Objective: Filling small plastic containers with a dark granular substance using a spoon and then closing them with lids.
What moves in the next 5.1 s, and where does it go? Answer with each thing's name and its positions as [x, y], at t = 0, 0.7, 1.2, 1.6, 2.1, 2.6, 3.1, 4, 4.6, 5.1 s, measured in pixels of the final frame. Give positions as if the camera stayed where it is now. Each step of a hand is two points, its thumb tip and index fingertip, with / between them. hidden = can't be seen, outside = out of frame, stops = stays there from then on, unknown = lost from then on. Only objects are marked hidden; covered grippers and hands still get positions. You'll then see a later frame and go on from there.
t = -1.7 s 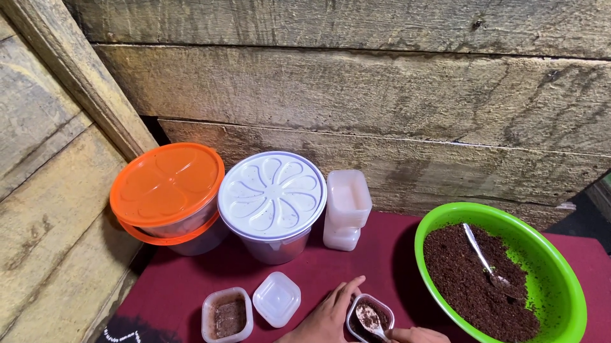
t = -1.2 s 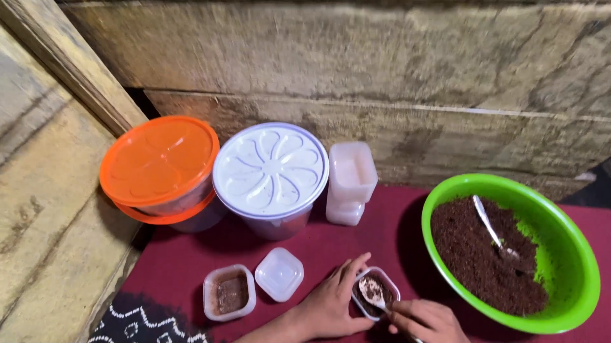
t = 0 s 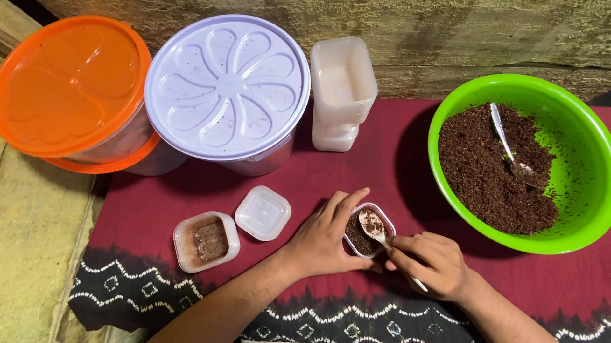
small clear square container of dark granules: [368, 231] [369, 234] [371, 235] [362, 229] [357, 222] [366, 223] [364, 222] [362, 222] [362, 221] [366, 223]
white plastic spoon: [386, 244] [385, 246] [396, 251] [409, 249] [410, 248] [409, 244] [500, 220] [568, 196] [551, 181] [541, 181]
left hand: [372, 265]/[365, 190] [375, 264]/[368, 191] [367, 260]/[372, 195] [368, 254]/[352, 185] [365, 249]/[349, 181] [366, 247]/[352, 182] [365, 247]/[349, 182] [362, 249]/[349, 181] [362, 247]/[349, 181] [366, 250]/[355, 185]
right hand: [386, 264]/[392, 252] [384, 265]/[392, 256] [397, 274]/[401, 261] [412, 273]/[412, 262] [412, 271]/[412, 261] [409, 266]/[413, 259] [518, 246]/[498, 230] [583, 199]/[567, 193] [562, 191]/[555, 183] [558, 214]/[544, 189]

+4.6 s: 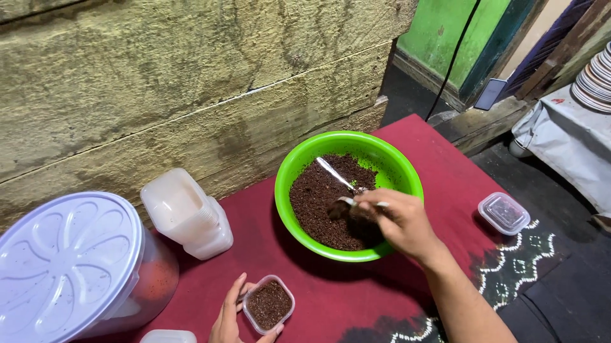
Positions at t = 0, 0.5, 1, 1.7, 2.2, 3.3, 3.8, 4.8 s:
white plastic spoon: [355, 203] [368, 198] [365, 215] [349, 208] [353, 219] [370, 199] [377, 207] [288, 319]
left hand: [281, 329]/[240, 275] [282, 330]/[243, 277] [281, 332]/[243, 278] [282, 332]/[245, 278] [282, 331]/[246, 278] [279, 335]/[244, 283] [277, 337]/[242, 279] [284, 331]/[250, 284]
right hand: [364, 206]/[358, 203] [392, 215]/[373, 203] [360, 216]/[360, 221] [367, 219]/[356, 214] [370, 223]/[356, 220] [375, 203]/[375, 199] [394, 206]/[391, 208] [292, 335]/[294, 322]

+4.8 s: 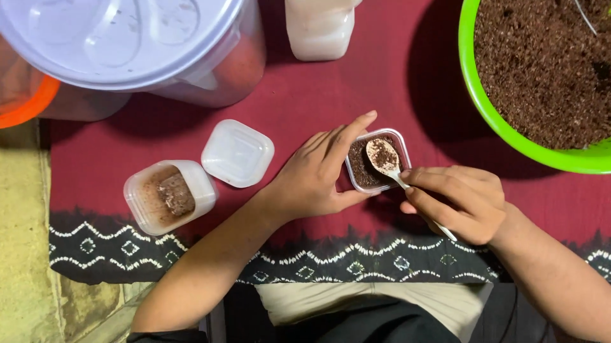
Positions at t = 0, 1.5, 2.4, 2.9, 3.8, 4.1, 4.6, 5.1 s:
small clear square container of dark granules: [377, 161] [387, 184] [384, 187] [383, 186] [386, 184] [387, 188] stops
white plastic spoon: [404, 184] [403, 210] [406, 211] [402, 210] [409, 212] [404, 213] [406, 219] [409, 222]
left hand: [380, 189]/[370, 119] [383, 208]/[380, 152] [392, 213]/[373, 162] [389, 218]/[380, 149] [392, 216]/[390, 154] [388, 228]/[387, 153] [382, 224]/[395, 153] [381, 214]/[394, 148]
right hand: [402, 204]/[410, 191] [401, 236]/[410, 221] [404, 234]/[414, 225] [395, 233]/[407, 223] [406, 238]/[416, 226] [401, 238]/[412, 226] [405, 246]/[414, 231] [409, 250]/[416, 232]

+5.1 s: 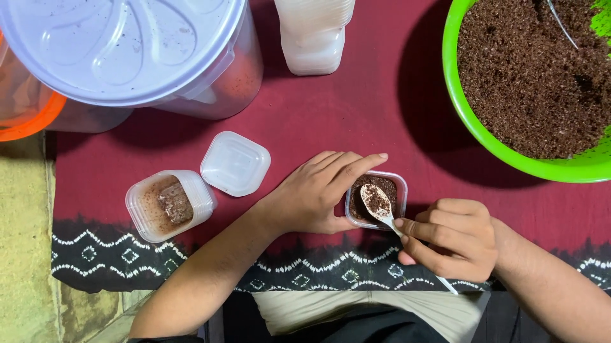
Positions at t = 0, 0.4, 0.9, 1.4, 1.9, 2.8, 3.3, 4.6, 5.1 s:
small clear square container of dark granules: [376, 200] [376, 198] [372, 199] [352, 190] [341, 185] [320, 127] stops
white plastic spoon: [397, 230] [390, 220] [384, 224] [370, 218] [362, 211] [349, 149] stops
left hand: [372, 221]/[382, 158] [373, 224]/[383, 164] [371, 225]/[375, 165] [348, 217]/[358, 164] [342, 215]/[344, 158] [309, 154]/[309, 104] stops
right hand: [397, 256]/[404, 239] [390, 242]/[395, 234] [385, 250]/[388, 235] [432, 296]/[398, 222] [393, 170]/[397, 150] [404, 169]/[397, 143] [410, 161]/[407, 150] [512, 171]/[508, 133] [435, 178]/[462, 203]

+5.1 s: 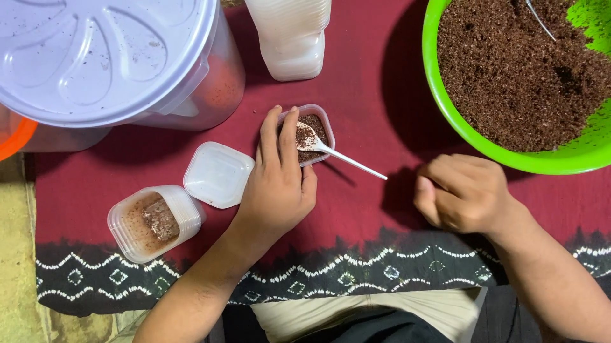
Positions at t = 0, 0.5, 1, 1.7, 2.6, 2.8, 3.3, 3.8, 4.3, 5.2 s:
small clear square container of dark granules: [305, 135] [308, 137] [308, 137] [308, 138] [308, 137] [310, 136] [312, 135] [313, 136] [315, 135] [344, 167]
white plastic spoon: [336, 154] [339, 157] [338, 158] [338, 157] [339, 156] [339, 155] [337, 153] [335, 153] [333, 153] [395, 201]
left hand: [298, 163]/[293, 111] [303, 168]/[296, 113] [302, 167]/[296, 112] [303, 168]/[296, 113] [305, 167]/[296, 111] [305, 167]/[298, 111] [315, 164]/[300, 107] [326, 163]/[302, 103] [327, 163]/[302, 102] [346, 196]/[333, 128]
right hand: [422, 179]/[451, 201] [363, 184]/[353, 159] [372, 197]/[390, 181] [362, 206]/[343, 151] [367, 197]/[355, 149] [375, 203]/[364, 158] [394, 202]/[382, 181] [426, 208]/[410, 196] [438, 190]/[412, 180] [391, 246]/[390, 228]

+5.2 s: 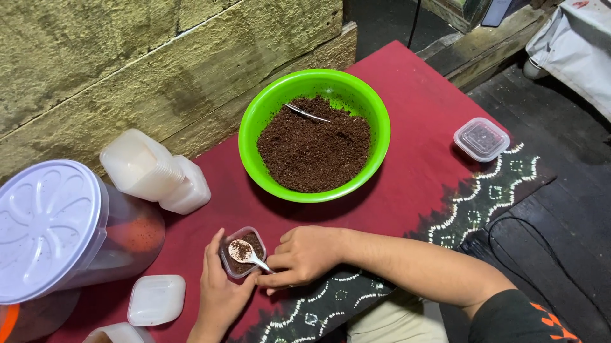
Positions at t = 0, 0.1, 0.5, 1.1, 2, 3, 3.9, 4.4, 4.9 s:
small clear square container of dark granules: [243, 252] [244, 252] [252, 246] [242, 248] [249, 250] [254, 246] [251, 240] [270, 152] [289, 150]
white plastic spoon: [256, 260] [256, 259] [253, 248] [252, 249] [251, 253] [361, 111] [336, 152] [343, 133] [347, 122]
left hand: [256, 273]/[221, 231] [260, 270]/[224, 228] [269, 262]/[245, 227] [260, 266]/[225, 223] [254, 270]/[231, 220] [268, 267]/[236, 219] [272, 260]/[226, 214] [293, 168]/[248, 136] [308, 167]/[270, 138]
right hand: [268, 293]/[259, 280] [266, 287]/[262, 275] [274, 265]/[262, 254] [255, 255]/[257, 256] [253, 263]/[258, 261] [369, 111]/[353, 109] [329, 159]/[334, 159] [340, 134]/[347, 132] [342, 120]/[350, 121]

